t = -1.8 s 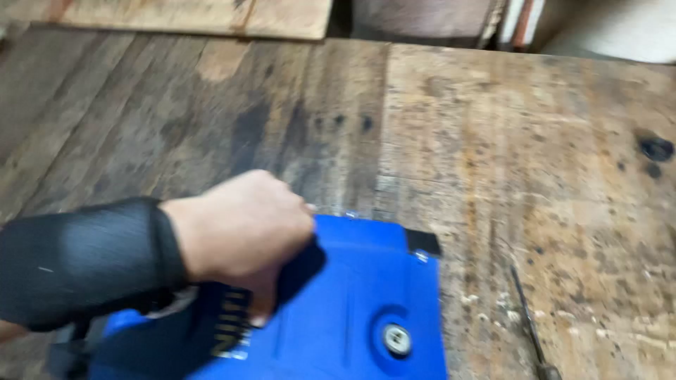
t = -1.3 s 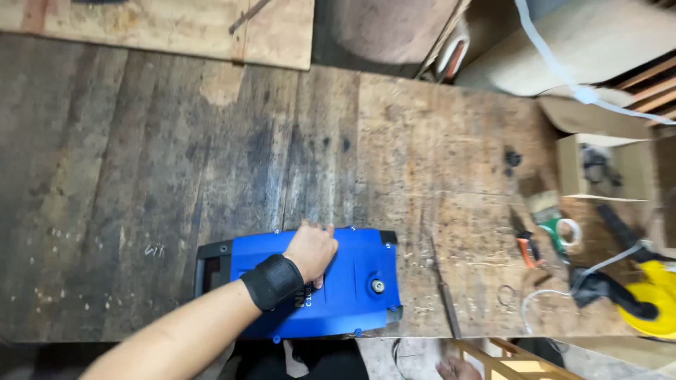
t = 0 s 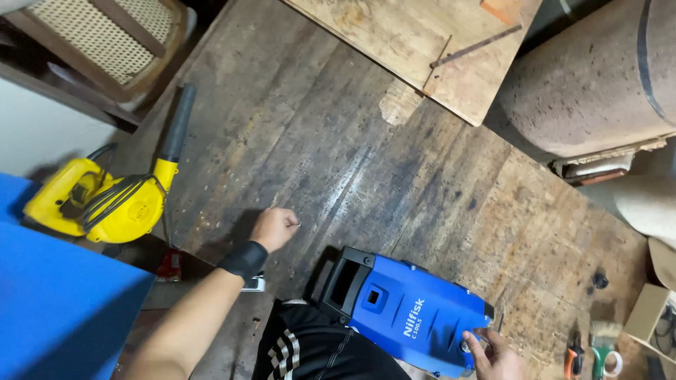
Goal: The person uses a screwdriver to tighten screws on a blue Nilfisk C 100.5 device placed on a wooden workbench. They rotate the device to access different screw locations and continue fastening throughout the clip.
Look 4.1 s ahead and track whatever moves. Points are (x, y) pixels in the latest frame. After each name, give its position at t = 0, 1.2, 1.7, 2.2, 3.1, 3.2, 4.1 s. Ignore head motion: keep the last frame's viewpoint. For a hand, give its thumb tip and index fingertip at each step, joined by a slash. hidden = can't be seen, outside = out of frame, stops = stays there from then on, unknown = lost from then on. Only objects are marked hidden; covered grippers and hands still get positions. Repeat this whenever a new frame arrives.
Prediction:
small metal hex key: hidden (482, 377) outside (491, 343) (486, 344) (486, 345) (491, 338)
small silver screw: (297, 224) hidden (312, 248) stops
left hand: (300, 230)/(300, 227) (349, 261)/(355, 239) (353, 304)/(400, 266) stops
right hand: (464, 335)/(474, 332) outside/(488, 379) outside (492, 351)/(492, 344) (490, 349)/(489, 341) (490, 349)/(489, 341) (495, 338)/(493, 335)

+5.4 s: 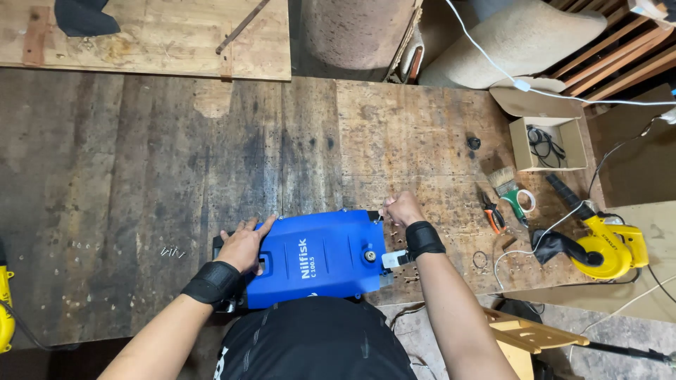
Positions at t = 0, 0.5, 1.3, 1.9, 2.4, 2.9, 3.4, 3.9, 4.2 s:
blue Nilfisk pressure washer: (302, 260) (303, 261) (304, 259) (304, 260) (304, 264) (309, 272) (302, 266) (288, 263) (277, 259)
small metal hex key: (384, 212) (362, 216) (383, 226) (385, 223) (392, 226) (391, 225) (390, 225) (389, 224) (368, 238)
left hand: (257, 274)/(275, 214) (257, 275)/(275, 215) (259, 273)/(277, 214) (259, 274)/(277, 214) (257, 277)/(275, 218) (256, 275)/(269, 225) (258, 282)/(272, 224) (241, 259)/(265, 213) (253, 221)/(274, 201)
right hand: (383, 207)/(386, 210) (367, 221)/(369, 219) (388, 235)/(385, 232) (387, 220)/(387, 218) (392, 219)/(394, 221) (367, 208)/(372, 208) (382, 217)/(383, 216) (396, 232)/(392, 216) (378, 242)/(373, 236)

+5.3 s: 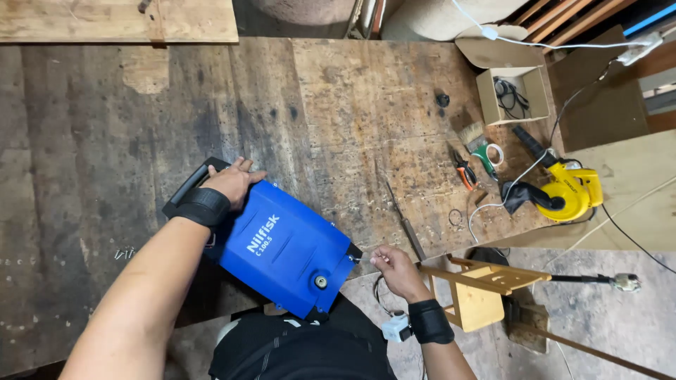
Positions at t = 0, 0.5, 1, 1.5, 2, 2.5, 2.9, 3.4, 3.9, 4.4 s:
blue Nilfisk pressure washer: (265, 236) (270, 245) (268, 246) (266, 256) (265, 247) (261, 251) (261, 250) (264, 245) (273, 248) (269, 249)
small metal hex key: (362, 261) (364, 258) (362, 251) (355, 254) (339, 243) (335, 266) (333, 286) (363, 263) (357, 236) (342, 239)
left hand: (241, 195)/(264, 174) (284, 239)/(267, 182) (284, 241)/(265, 183) (283, 245)/(267, 184) (278, 241)/(268, 178) (276, 242)/(266, 180) (276, 239)/(266, 178) (279, 239)/(269, 179) stops
right hand: (372, 261)/(373, 261) (372, 258)/(374, 258) (365, 249)/(365, 245) (360, 245)/(353, 232) (341, 248)/(336, 237) (329, 273)/(325, 269) (336, 293)/(335, 288) (373, 269)/(375, 264) (360, 229)/(355, 219) (342, 242)/(337, 234)

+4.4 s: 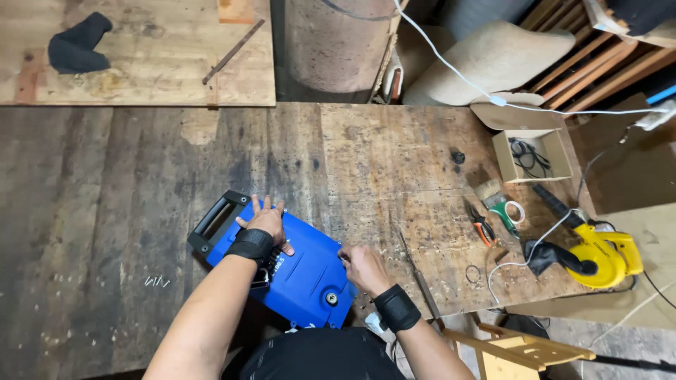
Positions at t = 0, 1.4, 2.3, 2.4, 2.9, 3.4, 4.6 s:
small metal hex key: (344, 260) (365, 280) (369, 270) (370, 267) (369, 268) (369, 264) hidden
right hand: (344, 263)/(340, 255) (376, 285)/(373, 282) (378, 271)/(377, 270) (378, 270)/(377, 269) (377, 268)/(375, 266) (375, 261)/(374, 258) (327, 284)/(333, 270)

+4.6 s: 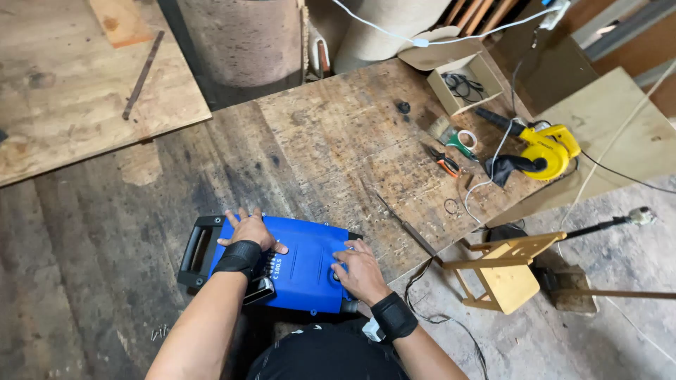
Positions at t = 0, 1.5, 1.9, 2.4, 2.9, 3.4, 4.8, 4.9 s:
small metal hex key: hidden (338, 234) (349, 251) (349, 249) (345, 241) (364, 229) (355, 212) (355, 212)
right hand: (335, 267)/(335, 253) (345, 232)/(339, 230) (348, 232)/(346, 230) (351, 249)/(354, 239) (348, 245)/(351, 241) (363, 231)/(361, 227) (380, 235)/(379, 231) (381, 235)/(381, 231)

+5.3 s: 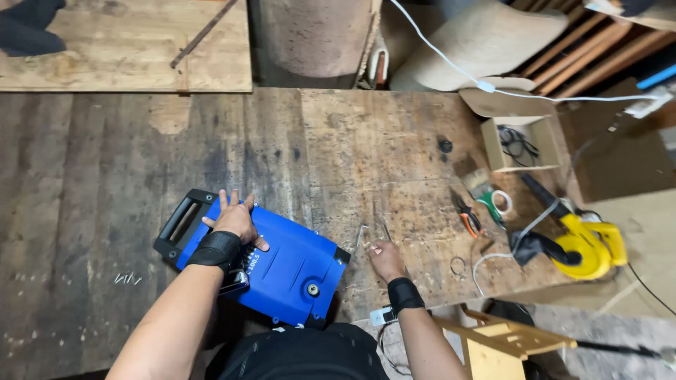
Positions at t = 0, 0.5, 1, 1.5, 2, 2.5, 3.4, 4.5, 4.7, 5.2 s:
small metal hex key: (359, 235) (356, 239) (352, 243) (347, 247) (348, 248) (345, 246) (340, 267) (350, 264) (349, 268) (346, 269)
left hand: (267, 252)/(252, 196) (260, 260)/(241, 201) (258, 260)/(236, 201) (266, 255)/(246, 198) (269, 248)/(248, 198) (271, 244)/(252, 196) (267, 249)/(261, 202) (274, 254)/(265, 205) stops
right hand: (369, 249)/(371, 247) (344, 242)/(352, 245) (345, 248)/(354, 247) (351, 248)/(349, 243) (350, 248)/(348, 244) (349, 248)/(346, 243) (342, 269)/(340, 265) (353, 268)/(351, 264) (350, 271)/(346, 266) (337, 267)/(341, 267)

